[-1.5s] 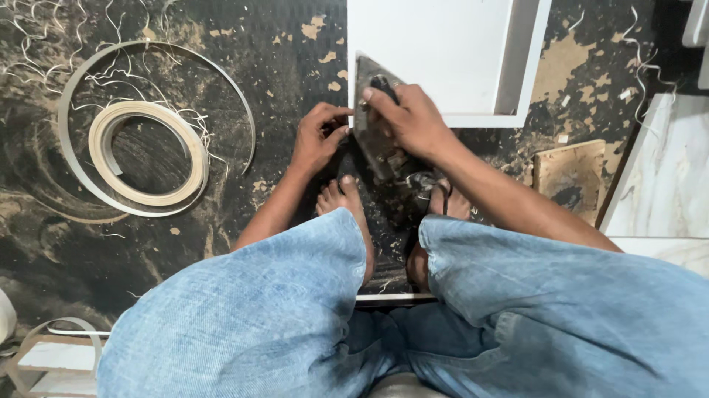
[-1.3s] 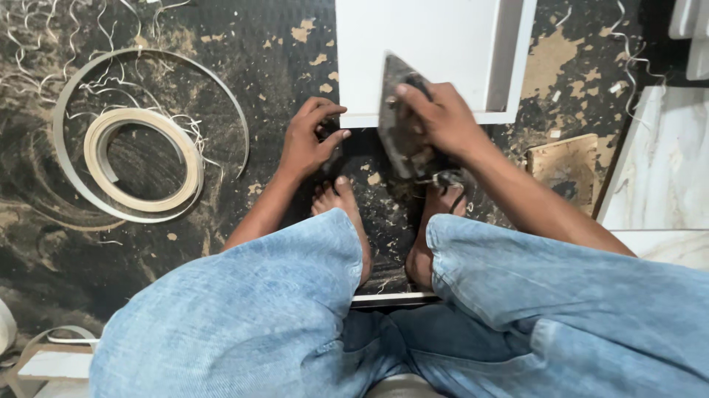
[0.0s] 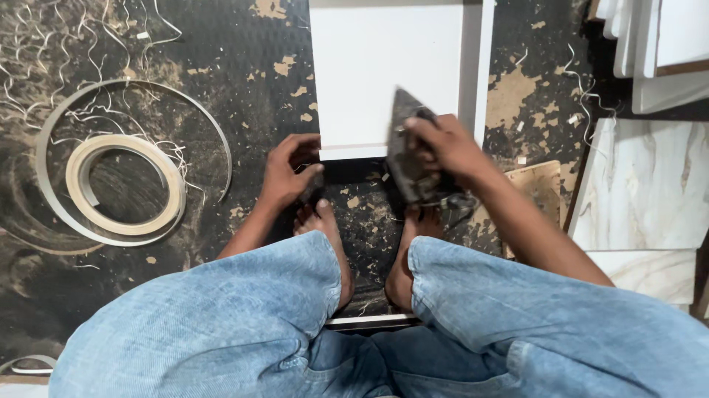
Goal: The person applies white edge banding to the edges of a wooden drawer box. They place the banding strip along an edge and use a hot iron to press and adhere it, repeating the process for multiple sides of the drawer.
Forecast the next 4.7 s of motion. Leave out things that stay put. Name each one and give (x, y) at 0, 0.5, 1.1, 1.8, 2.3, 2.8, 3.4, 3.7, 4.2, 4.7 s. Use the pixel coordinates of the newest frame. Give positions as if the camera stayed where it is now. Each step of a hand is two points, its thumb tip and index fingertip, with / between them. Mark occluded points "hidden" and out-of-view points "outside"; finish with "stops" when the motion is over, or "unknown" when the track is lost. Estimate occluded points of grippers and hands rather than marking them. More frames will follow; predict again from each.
dark metal clothes iron: (414, 149) (341, 145) (338, 152) (468, 152) (482, 152) (472, 150) (352, 161) (376, 156) (532, 185) (550, 207)
left hand: (320, 167)/(318, 142) (320, 156)/(320, 141) (317, 157)/(319, 142) (359, 127)/(343, 141) (352, 128)/(339, 140) (354, 128)/(342, 140) (280, 121)/(297, 100) (289, 95)/(303, 90) (352, 134)/(341, 134) (352, 130)/(338, 143)
right hand: (413, 123)/(422, 150) (329, 122)/(340, 149) (322, 135)/(337, 154) (473, 124)/(474, 146) (489, 122)/(490, 152) (476, 124)/(479, 151) (326, 145)/(332, 149) (356, 128)/(363, 129) (535, 144)/(534, 169) (544, 163)/(572, 162)

